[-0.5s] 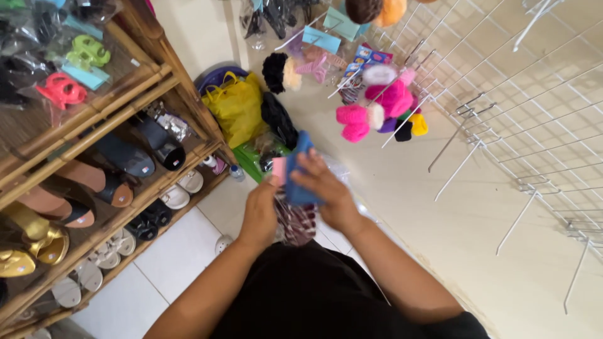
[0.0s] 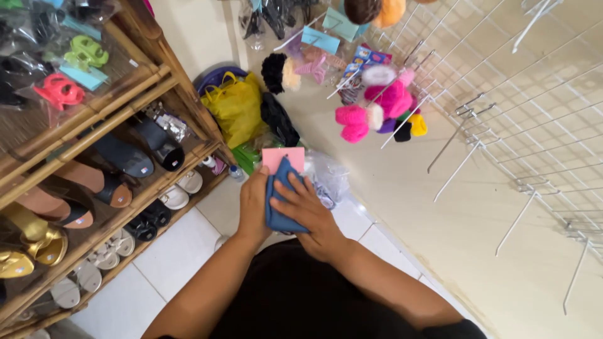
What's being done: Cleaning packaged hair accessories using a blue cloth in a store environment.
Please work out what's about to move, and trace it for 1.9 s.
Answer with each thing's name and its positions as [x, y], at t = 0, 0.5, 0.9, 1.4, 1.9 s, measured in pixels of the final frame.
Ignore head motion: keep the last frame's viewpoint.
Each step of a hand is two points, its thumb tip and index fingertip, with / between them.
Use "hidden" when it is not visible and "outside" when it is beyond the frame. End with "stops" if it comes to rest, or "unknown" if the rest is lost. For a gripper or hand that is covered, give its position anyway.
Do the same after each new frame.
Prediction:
blue cloth: [285, 200] [344, 189] [298, 222] [331, 204] [339, 220]
packaged dark red hair accessory with pink header card: [284, 174] [286, 183] [274, 177] [308, 183] [314, 185]
left hand: [263, 170]/[280, 168] [262, 162]/[279, 160] [250, 158]/[268, 157] [295, 162]/[282, 133] [293, 170]/[308, 155]
right hand: [294, 217]/[274, 201] [338, 201]/[326, 191] [309, 232]/[292, 221] [317, 215]/[318, 178] [348, 206]/[326, 196]

